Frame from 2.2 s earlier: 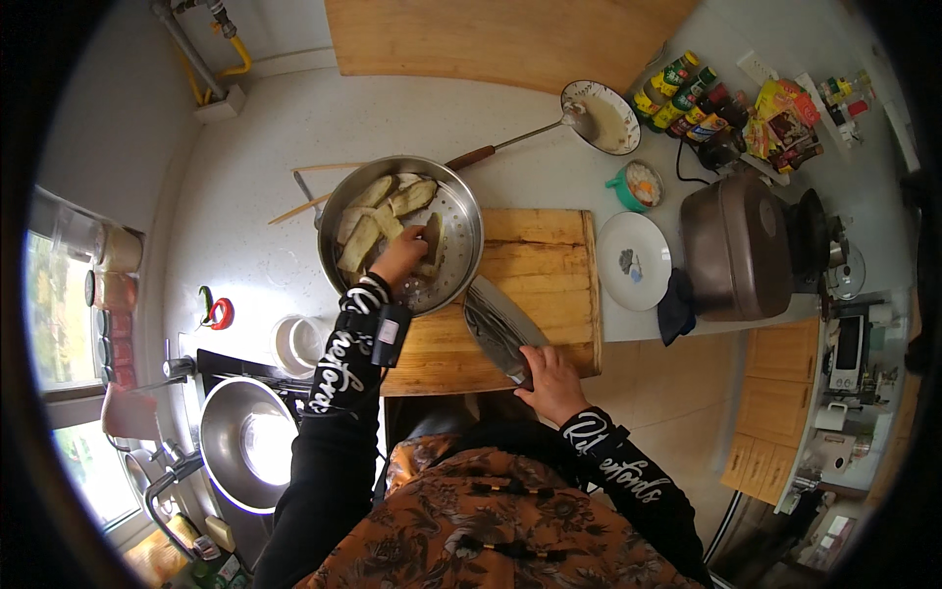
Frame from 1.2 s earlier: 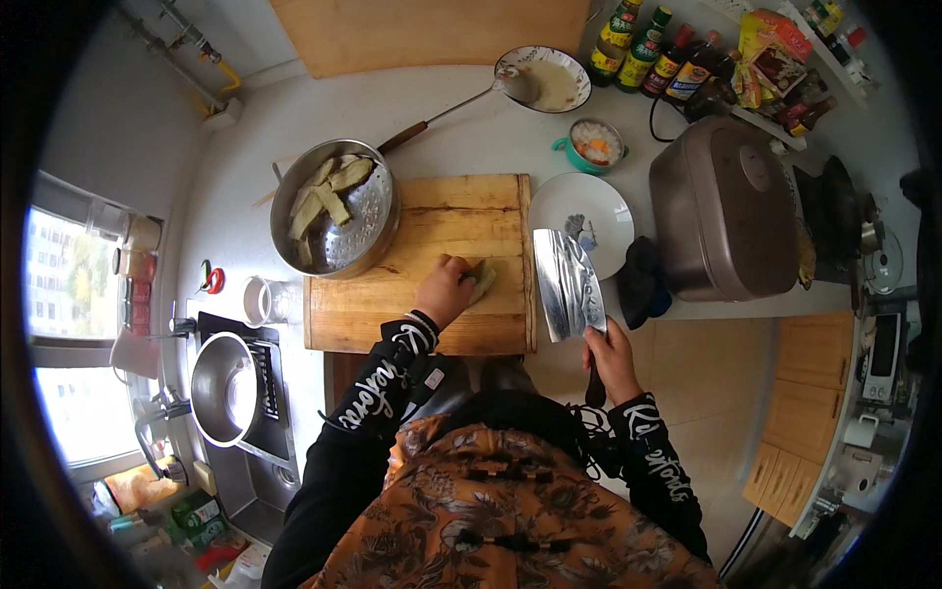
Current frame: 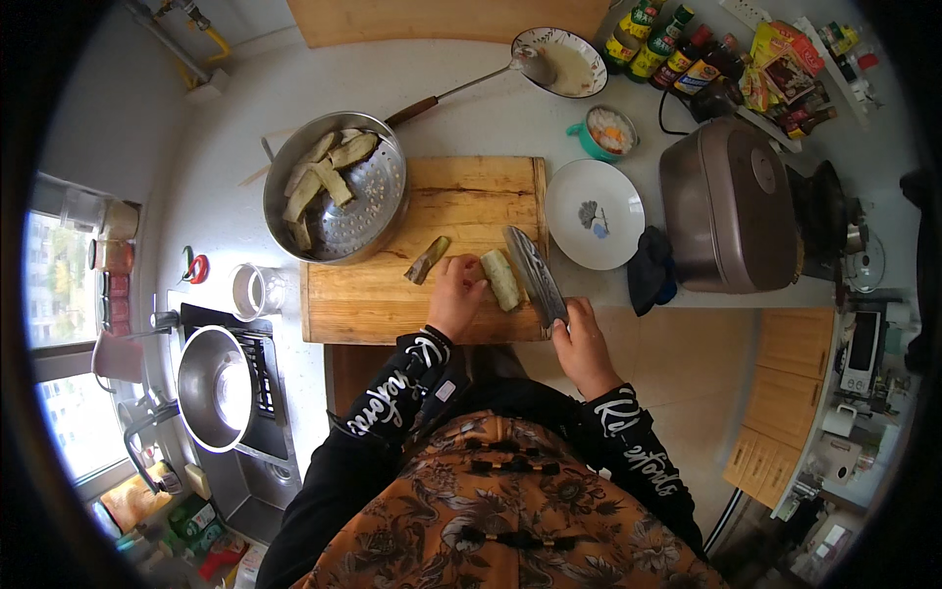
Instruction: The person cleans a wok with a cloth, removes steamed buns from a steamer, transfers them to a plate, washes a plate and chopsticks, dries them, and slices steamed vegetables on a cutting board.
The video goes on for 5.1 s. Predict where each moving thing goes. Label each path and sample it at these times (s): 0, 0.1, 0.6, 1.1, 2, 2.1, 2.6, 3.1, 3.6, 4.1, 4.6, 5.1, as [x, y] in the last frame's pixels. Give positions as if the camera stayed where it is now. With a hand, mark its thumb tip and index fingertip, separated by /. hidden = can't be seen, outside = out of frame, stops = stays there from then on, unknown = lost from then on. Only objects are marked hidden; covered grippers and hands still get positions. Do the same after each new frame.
steel cleaver: [536, 275] [527, 277] [514, 278] [511, 280] [498, 282] [498, 282] [560, 284] [562, 289] [554, 286] [531, 281] [512, 287] [488, 289]
purple-skinned steamed eggplant slice: [428, 259] [428, 259] [428, 259] [428, 259] [428, 259] [428, 259] [428, 259] [428, 259] [432, 251] [447, 270] [476, 287] [472, 289]
left hand: [481, 284]/[474, 262] [487, 284]/[483, 261] [490, 283]/[490, 265] [491, 281]/[487, 271] [487, 283]/[482, 277] [486, 282]/[482, 276] [503, 263]/[507, 256] [500, 262]/[501, 258] [438, 254]/[437, 237] [446, 271]/[445, 256] [479, 287]/[467, 269] [457, 279]/[453, 272]
right hand: [558, 321]/[563, 306] [552, 323]/[557, 309] [535, 328]/[542, 315] [533, 332]/[541, 321] [519, 337]/[527, 324] [519, 338]/[525, 324] [566, 338]/[573, 327] [566, 341]/[571, 331] [562, 336]/[566, 325] [548, 330]/[548, 320] [527, 337]/[536, 326] [508, 340]/[516, 331]

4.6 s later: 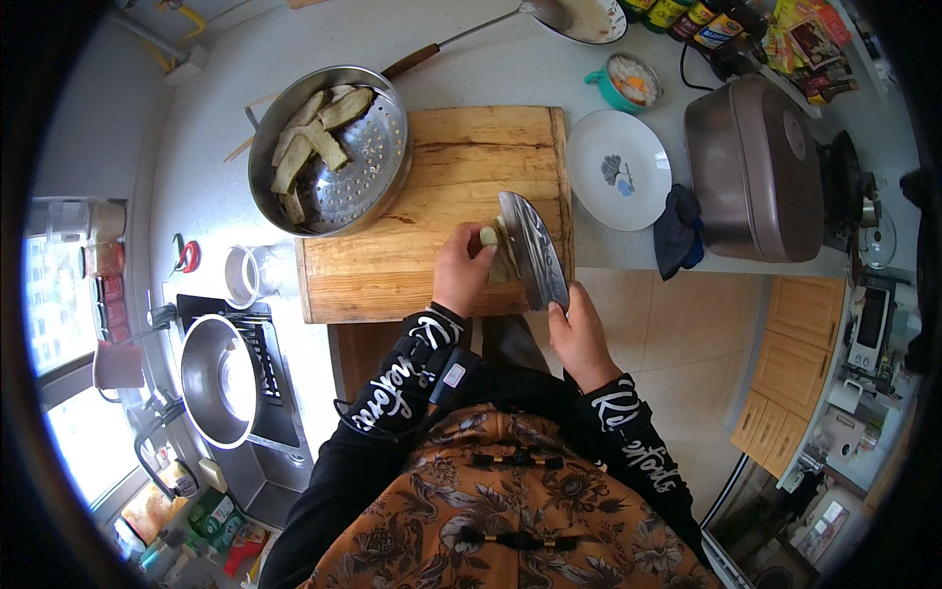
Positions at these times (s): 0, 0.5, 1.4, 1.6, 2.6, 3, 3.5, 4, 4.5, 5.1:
steel cleaver: [531, 250] [506, 255] [508, 263] [517, 260] [516, 229] [486, 245] [516, 240] [515, 242] [484, 205] [426, 246]
left hand: [494, 251]/[481, 231] [470, 243]/[465, 236] [472, 241]/[470, 237] [471, 241]/[469, 237] [459, 241]/[460, 231] [293, 178]/[284, 157] [301, 169]/[294, 145] [294, 147]/[288, 131] [477, 314]/[482, 287] [374, 306]/[375, 283]
right hand: [549, 306]/[558, 293] [529, 311]/[538, 300] [524, 314]/[533, 299] [529, 315]/[542, 300] [532, 284]/[547, 260] [512, 290]/[520, 265] [529, 287]/[544, 263] [528, 291]/[541, 273] [480, 260]/[476, 241] [346, 113]/[323, 100]

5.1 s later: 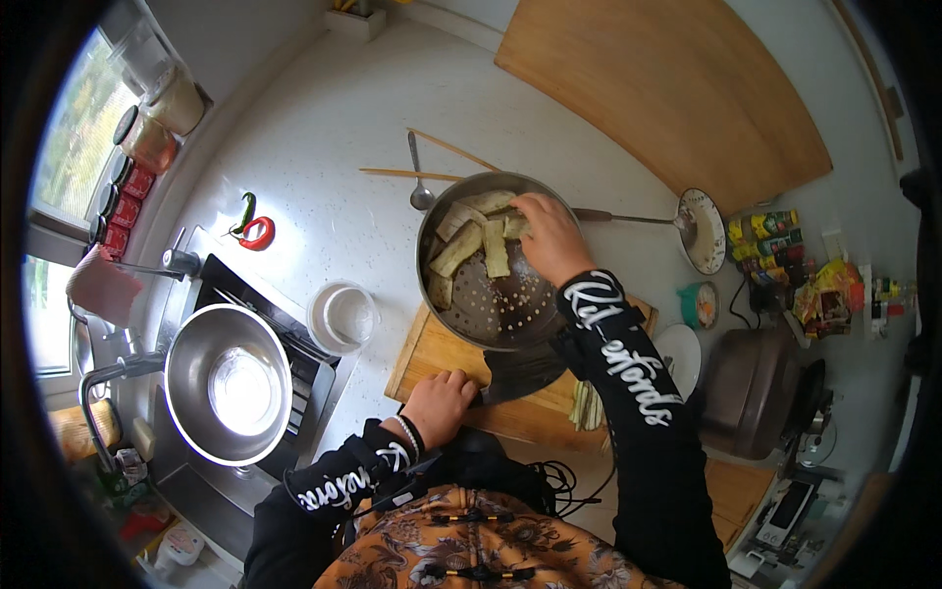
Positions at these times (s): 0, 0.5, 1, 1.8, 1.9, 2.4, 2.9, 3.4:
steel cleaver: [523, 374] [530, 373] [530, 373] [530, 373] [530, 373] [530, 373] [517, 361] [548, 358]
oval steamed eggplant slice: [515, 225] [515, 230] [598, 329] [565, 416] stops
rectangular steamed eggplant slice: [496, 247] [497, 251] [494, 281] [545, 280] [546, 312] [548, 432] [540, 407] [540, 407]
left hand: [464, 408]/[472, 388] [477, 248]/[484, 229] [487, 243]/[494, 227] [528, 280]/[536, 279] [555, 325]/[565, 325] [554, 422]/[560, 413] [457, 397]/[464, 375] [489, 413]/[498, 395]
right hand: [531, 234]/[520, 207] [531, 230]/[525, 222] [610, 338]/[616, 329] [592, 413]/[596, 397] [589, 420]/[591, 406] [540, 440]/[539, 423] [539, 448]/[543, 432] [538, 448]/[544, 426]

